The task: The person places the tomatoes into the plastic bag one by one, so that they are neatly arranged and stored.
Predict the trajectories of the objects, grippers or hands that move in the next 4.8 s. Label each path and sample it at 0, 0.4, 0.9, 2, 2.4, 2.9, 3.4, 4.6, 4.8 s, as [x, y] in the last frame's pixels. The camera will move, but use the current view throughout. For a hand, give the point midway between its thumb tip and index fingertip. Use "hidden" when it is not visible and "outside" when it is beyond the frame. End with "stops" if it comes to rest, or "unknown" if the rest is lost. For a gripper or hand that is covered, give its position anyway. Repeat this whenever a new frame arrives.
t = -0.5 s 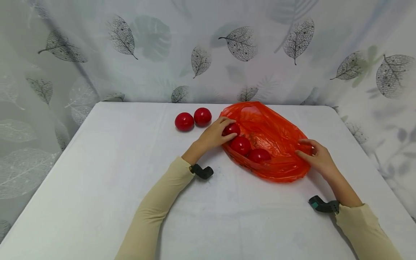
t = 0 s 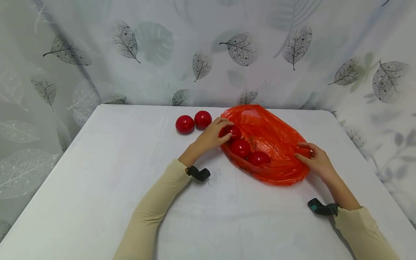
red tomato: [185, 125] [185, 125] [185, 125] [186, 124] [186, 125] [187, 125] [187, 125] [203, 120] [206, 119]
left hand: [234, 130] [233, 128] [217, 127] [194, 120] [194, 122] [194, 123] [194, 122] [209, 119] [213, 118]

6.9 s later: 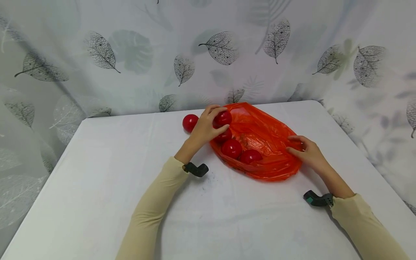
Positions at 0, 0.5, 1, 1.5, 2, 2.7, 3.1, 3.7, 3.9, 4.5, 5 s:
left hand: [229, 117] [233, 116] [234, 115] [233, 114] [231, 115] [228, 114] [227, 119] [221, 120] [218, 121] [206, 118] [201, 121]

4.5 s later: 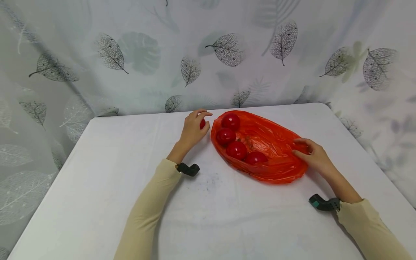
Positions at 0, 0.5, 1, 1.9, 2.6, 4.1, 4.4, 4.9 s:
red tomato: [197, 123] [197, 124] [197, 124] [199, 122] [210, 120] [244, 129] [248, 132] [251, 135]
left hand: [211, 119] [207, 122] [204, 122] [206, 120] [217, 118] [252, 129] [255, 132] [259, 135]

